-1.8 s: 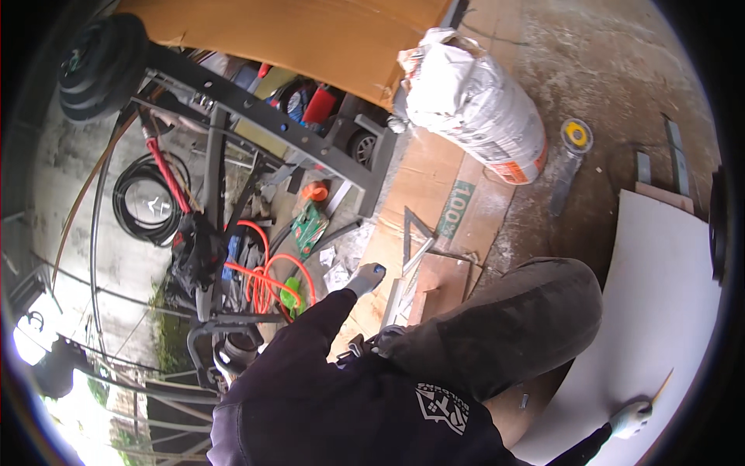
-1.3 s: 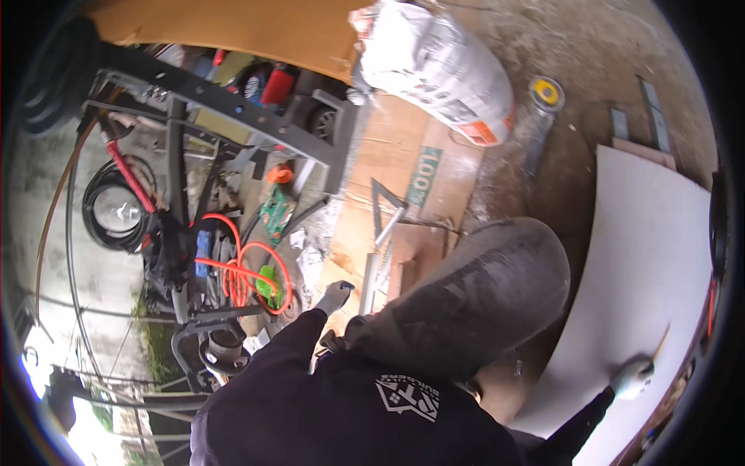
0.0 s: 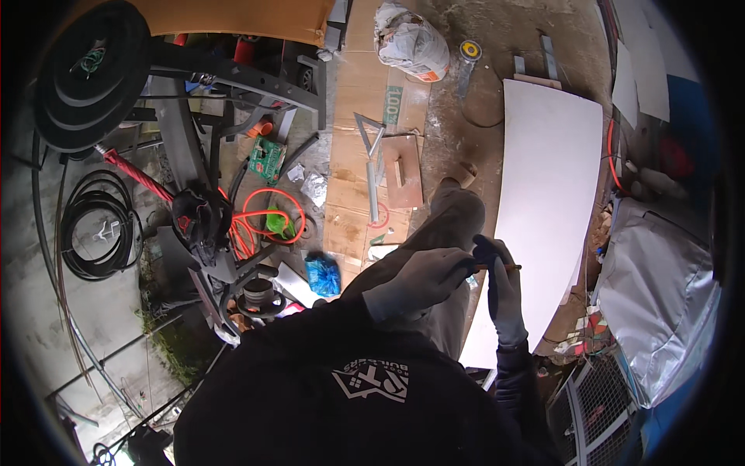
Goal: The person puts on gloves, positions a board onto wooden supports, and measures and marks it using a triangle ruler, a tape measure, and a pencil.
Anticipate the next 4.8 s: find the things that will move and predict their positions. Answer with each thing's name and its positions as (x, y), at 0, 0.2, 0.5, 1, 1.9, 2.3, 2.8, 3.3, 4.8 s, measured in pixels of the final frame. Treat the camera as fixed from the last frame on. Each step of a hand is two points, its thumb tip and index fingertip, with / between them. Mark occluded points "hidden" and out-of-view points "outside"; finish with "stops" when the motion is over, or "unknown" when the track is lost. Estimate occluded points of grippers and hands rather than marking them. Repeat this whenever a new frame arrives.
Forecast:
orange pencil: (498, 267) (487, 259) (451, 256) (414, 252) (462, 245) (492, 240) (506, 237) (514, 189) hidden
red and black tape measure: hidden hidden hidden hidden (298, 201) (477, 234) (499, 227) (501, 181) (557, 145)
left hand: (465, 271)/(472, 260) (433, 266)/(439, 256) (257, 213)/(256, 205) (197, 240)/(180, 217) (290, 185)/(305, 197) (483, 213)/(480, 224) (504, 214)/(503, 214) (503, 168)/(501, 170) (500, 79)/(498, 77)
right hand: (497, 254)/(478, 240) (503, 243)/(486, 224) (557, 260)/(550, 251) (406, 246)/(405, 252) (322, 245)/(335, 203) (467, 245)/(504, 221) (503, 224)/(502, 227) (508, 175)/(515, 185) (555, 146)/(556, 139)

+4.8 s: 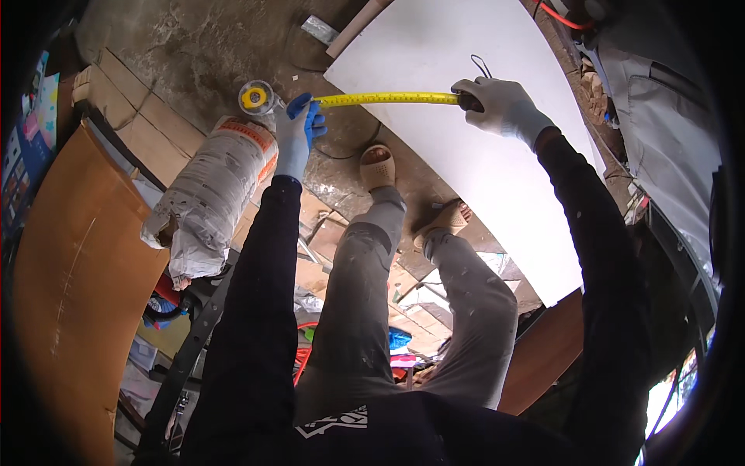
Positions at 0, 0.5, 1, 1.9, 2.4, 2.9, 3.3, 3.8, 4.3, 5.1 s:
orange pencil: hidden (436, 187) (503, 242) (536, 271) (528, 265) (523, 266) (521, 270) (511, 282) (544, 265) (524, 245)
red and black tape measure: (471, 100) (409, 216) (399, 221) (477, 191) (464, 181) (462, 181) (426, 122) (335, 57) (330, 52) (302, 53)
left hand: (311, 100)/(310, 92) (416, 183)/(426, 186) (424, 211)/(419, 205) (490, 197)/(480, 193) (486, 201)/(474, 196) (484, 200)/(474, 197) (447, 135)/(434, 131) (349, 66)/(340, 67) (347, 64)/(337, 60) (332, 60)/(320, 53)
right hand: (472, 109)/(462, 89) (428, 188)/(423, 189) (499, 237)/(493, 234) (538, 267)/(533, 262) (529, 260)/(526, 256) (526, 260)/(523, 256) (523, 265)/(518, 260) (512, 279)/(506, 276) (542, 270)/(537, 260) (526, 251)/(521, 244)

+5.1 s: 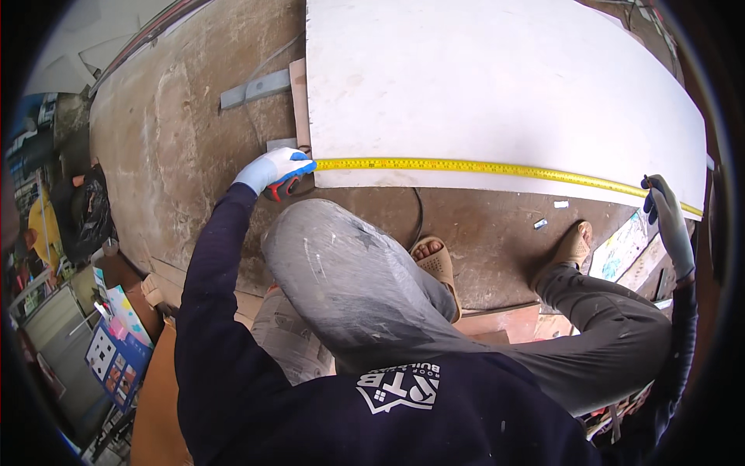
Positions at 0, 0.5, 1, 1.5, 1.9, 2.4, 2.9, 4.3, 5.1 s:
orange pencil: (648, 183) (643, 178) (632, 207) (613, 248) (623, 235) (624, 233) (626, 233) (624, 233) (593, 213)
red and black tape measure: (286, 182) (290, 194) (291, 194) (295, 188) (295, 189) (294, 189) (294, 188) (295, 187) (300, 190)
right hand: (656, 189)/(645, 186) (650, 184)/(641, 184) (646, 221)/(639, 188) (625, 246)/(612, 225) (608, 232)/(613, 216) (612, 219)/(611, 203) (607, 221)/(613, 221) (607, 220)/(604, 207) (573, 207)/(574, 200)

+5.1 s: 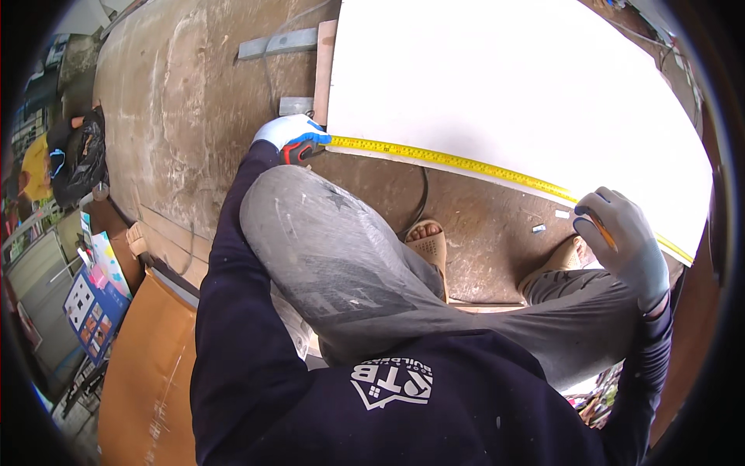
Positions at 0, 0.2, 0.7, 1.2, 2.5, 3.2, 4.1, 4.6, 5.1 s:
orange pencil: (604, 233) (604, 235) (606, 237) (603, 235) (526, 178) (425, 123) (429, 137) (416, 138) (414, 138)
right hand: (585, 222)/(587, 215) (584, 224)/(588, 215) (587, 224)/(590, 218) (588, 222)/(587, 215) (503, 183)/(499, 177) (407, 126)/(411, 124) (396, 132)/(396, 135) (395, 139)/(398, 139) (392, 138)/(397, 137)

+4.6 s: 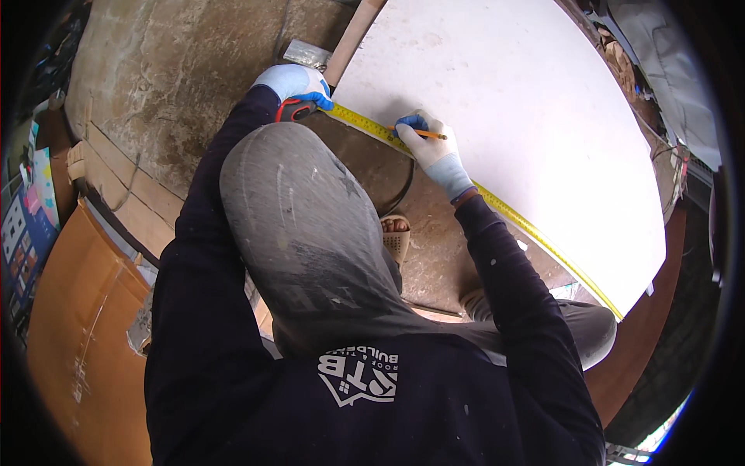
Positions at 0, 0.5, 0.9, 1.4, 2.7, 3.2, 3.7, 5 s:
orange pencil: (423, 134) (421, 132) (420, 131) (421, 131) (416, 133) (442, 123) (502, 173) (578, 244)
red and black tape measure: (297, 110) (297, 109) (297, 110) (295, 109) (294, 111) (293, 111) (261, 76) (523, 264)
left hand: (329, 108)/(317, 106) (330, 108)/(316, 107) (330, 108)/(316, 105) (329, 108)/(316, 107) (329, 108)/(316, 106) (327, 105)/(315, 106) (309, 77)/(301, 78) (543, 281)/(534, 255)
right hand: (402, 128)/(403, 127) (400, 126)/(403, 126) (399, 123)/(401, 125) (399, 123)/(402, 124) (395, 125)/(399, 126) (424, 104)/(411, 107) (492, 147)/(496, 147) (577, 252)/(569, 248)

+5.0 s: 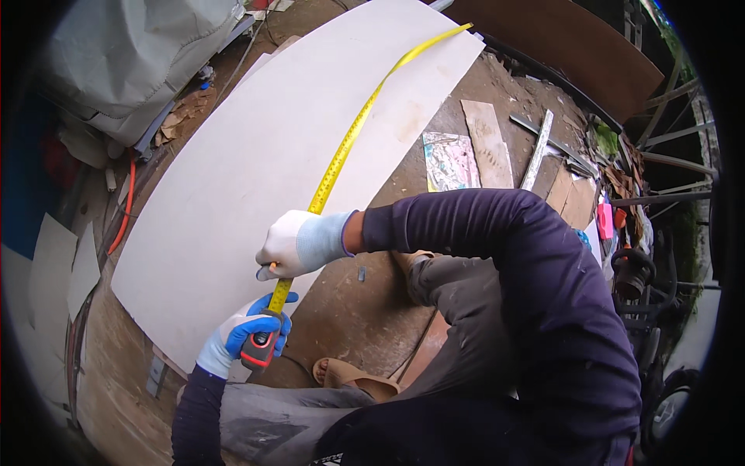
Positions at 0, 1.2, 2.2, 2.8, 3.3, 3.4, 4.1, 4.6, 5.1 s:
orange pencil: (267, 266) (267, 206) (476, 340) (403, 228) (401, 227) (417, 212) (328, 181) (233, 298) hidden
red and black tape measure: (261, 345) (268, 306) (309, 317) (377, 272) (356, 293) (349, 299) (164, 355) (211, 391) (213, 322)
left hand: (276, 324)/(290, 302) (276, 285)/(288, 256) (318, 289)/(321, 286) (377, 222)/(374, 223) (372, 264)/(366, 253) (363, 269)/(361, 266) (178, 322)/(179, 326) (185, 382)/(192, 375) (205, 346)/(204, 336)
right hand: (265, 275)/(283, 263) (245, 221)/(243, 201) (474, 332)/(481, 332) (386, 240)/(379, 240) (391, 225)/(382, 228) (396, 217)/(384, 217) (328, 192)/(322, 188) (221, 324)/(223, 308) (201, 336)/(213, 300)

